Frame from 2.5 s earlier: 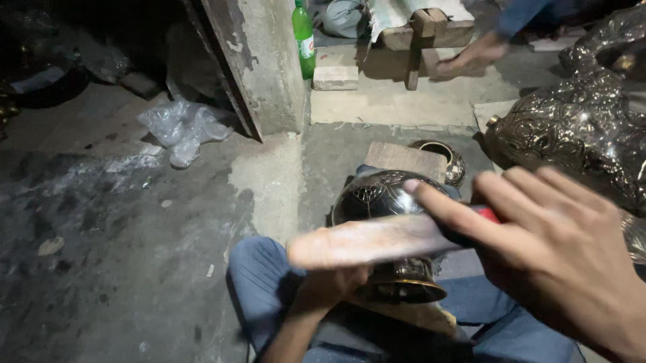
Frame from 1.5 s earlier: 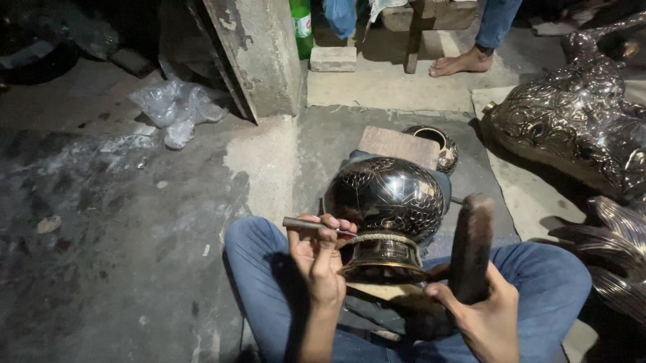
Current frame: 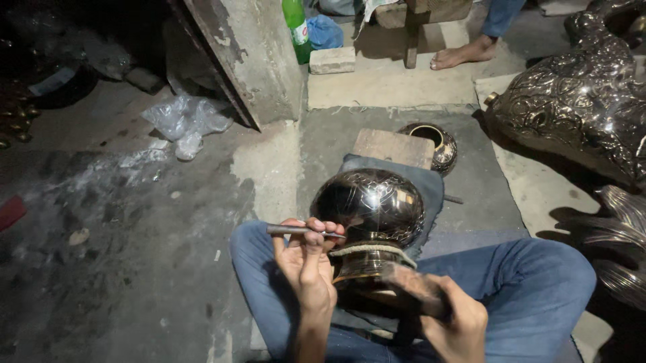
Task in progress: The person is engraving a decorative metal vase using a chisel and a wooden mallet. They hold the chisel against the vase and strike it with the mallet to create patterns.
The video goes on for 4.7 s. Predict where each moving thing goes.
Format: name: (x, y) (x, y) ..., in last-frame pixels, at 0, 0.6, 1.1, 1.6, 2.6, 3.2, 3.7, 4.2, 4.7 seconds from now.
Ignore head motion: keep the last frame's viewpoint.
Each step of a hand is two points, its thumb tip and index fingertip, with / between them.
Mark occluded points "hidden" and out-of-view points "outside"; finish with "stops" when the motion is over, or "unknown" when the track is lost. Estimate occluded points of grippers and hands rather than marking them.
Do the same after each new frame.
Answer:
wooden mallet stick: (419, 290) (490, 276) (450, 286) (439, 280) (495, 205) (477, 196) (521, 182) (534, 152) (510, 183)
metal chisel: (305, 232) (282, 210) (285, 236) (286, 210) (276, 164) (305, 138) (415, 147) (422, 157) (435, 180)
black and brass footed vase: (367, 224) (368, 224) (368, 224) (366, 213) (366, 216) (372, 204) (377, 206) stops
left hand: (316, 233)/(302, 224) (292, 212)/(281, 205) (295, 234)/(280, 229) (294, 211)/(284, 206) (283, 164)/(276, 161) (320, 139)/(309, 132) (408, 164)/(421, 144) (404, 169)/(427, 147) (415, 186)/(451, 167)
right hand: (431, 307)/(432, 276) (468, 290)/(484, 263) (424, 307)/(436, 284) (417, 303)/(428, 275) (455, 226)/(464, 233) (446, 220)/(455, 210) (478, 198)/(487, 188) (502, 163)/(509, 156) (494, 209)/(510, 144)

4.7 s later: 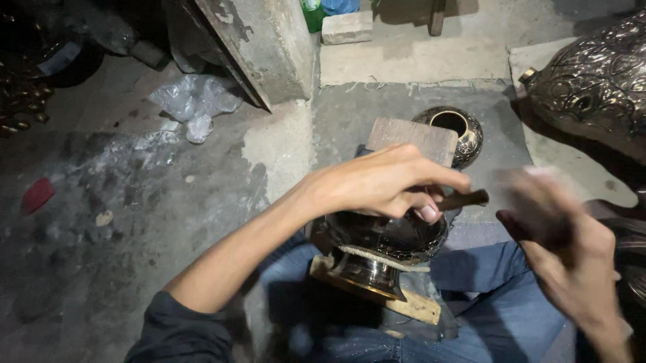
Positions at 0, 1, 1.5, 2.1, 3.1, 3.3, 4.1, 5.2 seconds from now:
wooden mallet stick: (540, 210) (474, 126) (464, 74) (390, 167) (379, 127) (391, 110) (381, 187) (323, 205)
metal chisel: (454, 203) (417, 177) (392, 183) (381, 199) (361, 204) (370, 207) (370, 213) hidden
left hand: (432, 208)/(473, 189) (397, 191)/(415, 170) (384, 196)/(390, 184) (390, 203)/(386, 200) (379, 207)/(369, 203) (386, 211)/(389, 216) (381, 212)/(378, 211) (385, 205)/(391, 195)
right hand: (517, 233)/(545, 169) (500, 161)/(465, 102) (488, 118)/(470, 42) (460, 150)/(380, 110) (443, 139)/(388, 89) (436, 141)/(390, 64) (484, 136)/(405, 133) (398, 166)/(347, 141)

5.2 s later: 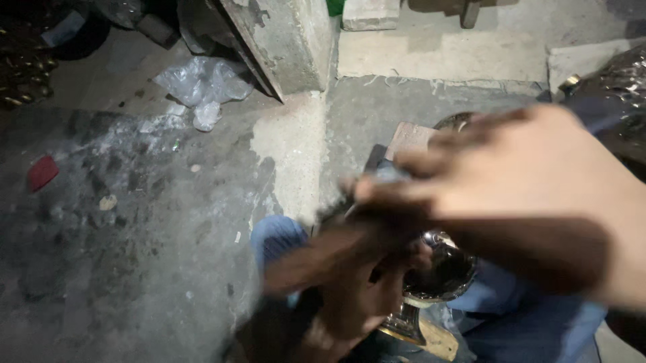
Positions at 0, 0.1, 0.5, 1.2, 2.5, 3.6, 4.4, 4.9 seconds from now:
wooden mallet stick: (343, 247) (396, 215) (608, 197) (617, 275) (463, 158) (350, 212) (581, 254) (612, 276)
metal chisel: hidden hidden (479, 238) (491, 268) (412, 233) (387, 256) (489, 257) (499, 273)
left hand: (413, 250)/(421, 240) (418, 250)/(429, 238) (467, 252)/(499, 228) (472, 271)/(515, 254) (406, 249)/(414, 243) (406, 265)/(395, 255) (460, 267)/(492, 252) (469, 278)/(513, 261)
right hand: (434, 211)/(375, 173) (477, 209)/(410, 161) (546, 230)/(565, 202) (580, 263)/(576, 245) (506, 177)/(463, 129) (461, 188)/(381, 158) (535, 262)/(551, 249) (578, 285)/(584, 256)

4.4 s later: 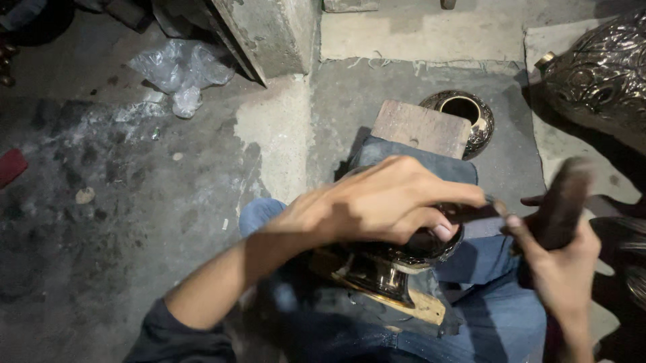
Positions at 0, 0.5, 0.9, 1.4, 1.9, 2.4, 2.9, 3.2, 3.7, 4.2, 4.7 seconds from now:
wooden mallet stick: (557, 214) (586, 232) (582, 252) (600, 250) (614, 220) (550, 203) (502, 208) (564, 241) (541, 192) (490, 31) (416, 109)
metal chisel: (474, 213) (484, 227) (483, 246) (476, 229) (474, 229) (345, 110) (336, 130) (328, 138) (419, 152) (415, 152) (380, 170)
black and brass footed vase: (397, 246) (397, 246) (397, 246) (397, 246) (397, 246) (397, 246) (393, 235) (389, 232) stops
left hand: (447, 224)/(477, 208) (456, 234)/(497, 215) (461, 251)/(499, 238) (447, 229)/(491, 216) (430, 224)/(488, 213) (361, 119)/(362, 109) (346, 128)/(338, 120) (351, 147)/(345, 133) (408, 177)/(428, 156) (412, 172)/(425, 153) (398, 185)/(388, 175)
right hand: (516, 224)/(530, 212) (555, 244)/(560, 216) (539, 252)/(554, 241) (554, 261)/(571, 218) (587, 255)/(609, 205) (504, 216)/(520, 188) (466, 221)/(475, 198) (520, 232)/(543, 225) (509, 213)/(517, 213) (504, 111)/(489, 70) (476, 99)/(460, 68)

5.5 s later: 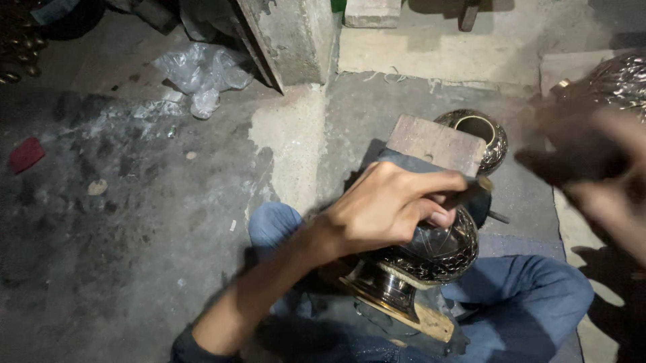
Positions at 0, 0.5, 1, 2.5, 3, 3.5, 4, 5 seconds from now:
wooden mallet stick: (575, 141) (559, 244) hidden (403, 163) (465, 105) (537, 188) (599, 263) (596, 174)
metal chisel: (462, 197) (460, 227) (480, 262) (395, 201) (421, 200) (449, 208) (479, 242) (390, 199)
left hand: (433, 203)/(460, 187) (441, 230)/(491, 221) (455, 257)/(490, 256) (407, 203)/(402, 208) (410, 203)/(424, 201) (431, 209)/(457, 193) (427, 226)/(497, 225) (399, 203)/(403, 209)
right hand: (539, 170)/(535, 121) (573, 242)/(589, 224) (565, 269)/(581, 257) (495, 115)/(430, 93) (491, 132)/(453, 96) (569, 202)/(560, 174) (566, 254)/(589, 240) (515, 199)/(536, 169)

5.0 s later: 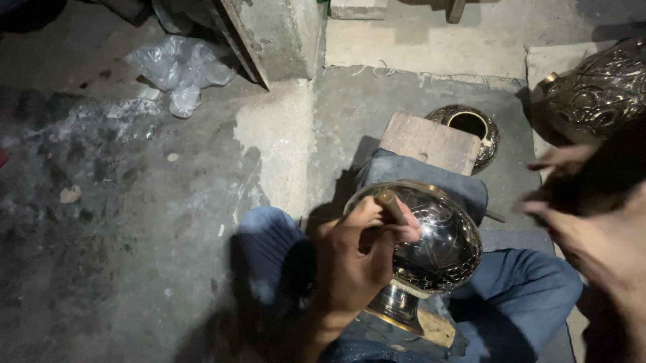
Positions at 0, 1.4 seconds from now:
wooden mallet stick: (601, 176) (386, 193)
metal chisel: (395, 211) (394, 227)
left hand: (404, 215)/(409, 222) (411, 228)/(401, 231)
right hand: (517, 202)/(538, 171) (476, 137)/(425, 118)

